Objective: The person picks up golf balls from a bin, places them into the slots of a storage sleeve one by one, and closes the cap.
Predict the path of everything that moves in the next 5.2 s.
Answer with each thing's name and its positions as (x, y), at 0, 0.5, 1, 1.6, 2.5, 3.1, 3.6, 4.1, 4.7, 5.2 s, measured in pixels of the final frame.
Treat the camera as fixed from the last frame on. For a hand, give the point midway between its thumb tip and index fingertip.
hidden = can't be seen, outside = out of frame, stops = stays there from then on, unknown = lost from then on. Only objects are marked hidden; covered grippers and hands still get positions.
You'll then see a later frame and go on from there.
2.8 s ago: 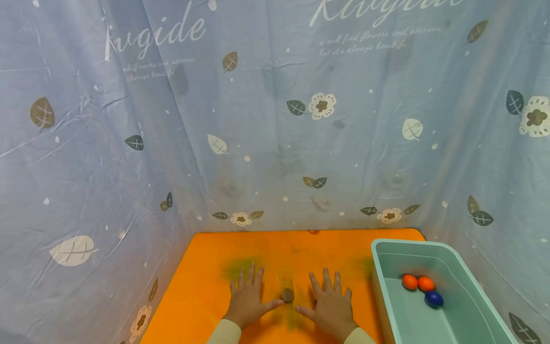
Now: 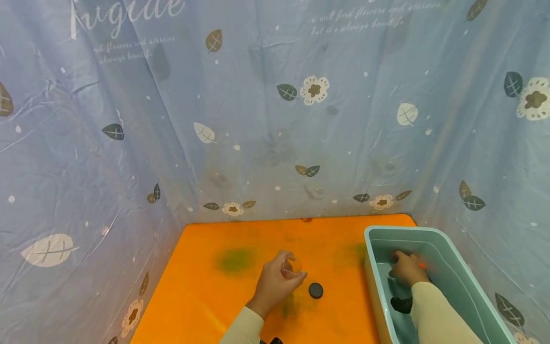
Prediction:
orange golf ball: hidden hidden hidden (378, 228) (334, 233) (303, 265) (293, 281) (293, 284) hidden hidden
left hand: (305, 269) (304, 271) (304, 273) (305, 274) (304, 279) (307, 280) (305, 282) stops

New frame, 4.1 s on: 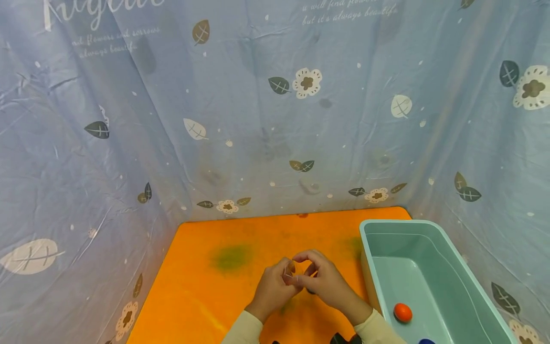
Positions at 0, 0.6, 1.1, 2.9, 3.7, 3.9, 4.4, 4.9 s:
orange golf ball: (402, 312) (402, 312) (402, 312) hidden (388, 265) (388, 255) (377, 236) (360, 235)
right hand: (294, 270) (320, 242) (360, 226) unknown

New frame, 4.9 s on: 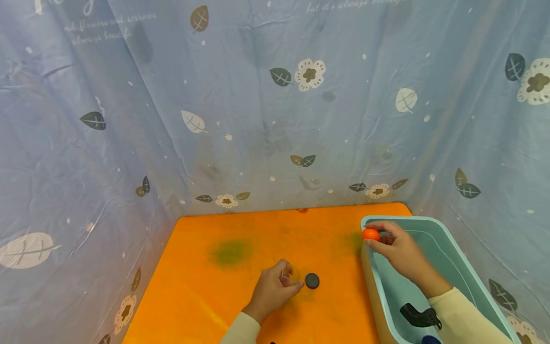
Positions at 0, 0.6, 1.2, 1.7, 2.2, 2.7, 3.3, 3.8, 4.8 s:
orange golf ball: (371, 236) (328, 253) (303, 270) (291, 285) (289, 286) (289, 286) (288, 286) (288, 286) (281, 285)
right hand: (369, 234) (326, 253) (300, 270) (296, 276) (298, 276) (314, 256) (370, 222) (386, 223) (429, 340)

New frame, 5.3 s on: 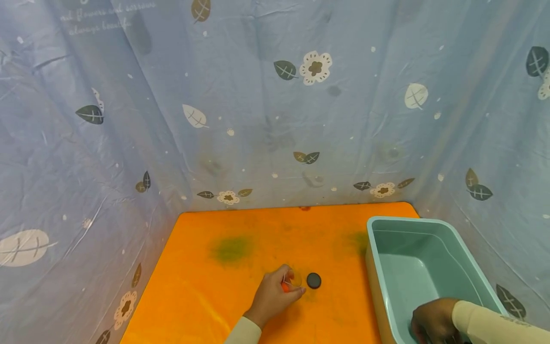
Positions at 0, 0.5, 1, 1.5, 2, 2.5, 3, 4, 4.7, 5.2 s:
blue golf ball: (427, 326) (418, 307) (409, 289) (408, 262) (411, 248) (392, 238) (338, 252) (293, 286) (284, 288) (284, 287)

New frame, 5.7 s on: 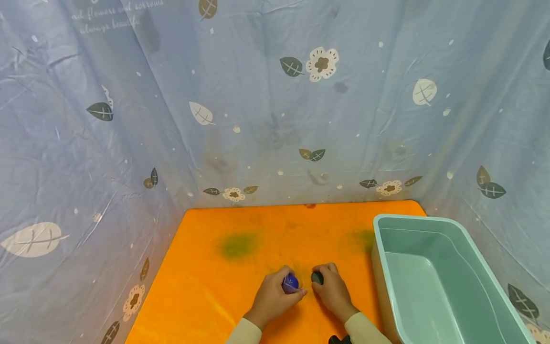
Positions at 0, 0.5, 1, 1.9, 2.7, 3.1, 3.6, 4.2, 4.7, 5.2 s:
black round cap: (317, 278) (318, 276) (317, 263) (296, 279) (297, 280) (298, 288) (298, 275) (291, 267) stops
left hand: (304, 288) (303, 288) (306, 287) (305, 285) (304, 287) (307, 294) (309, 279) (305, 277) (290, 267) (292, 270)
right hand: (314, 278) (314, 275) (313, 263) (292, 278) (295, 281) (295, 289) (301, 275) (320, 295) (296, 266) (295, 265)

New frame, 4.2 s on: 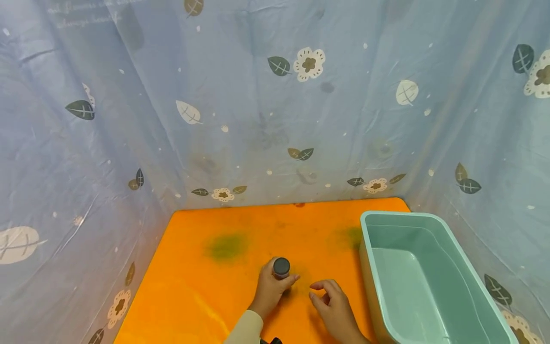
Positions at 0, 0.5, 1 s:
left hand: (296, 275) (280, 265) (282, 269)
right hand: (310, 292) (286, 264) (285, 264)

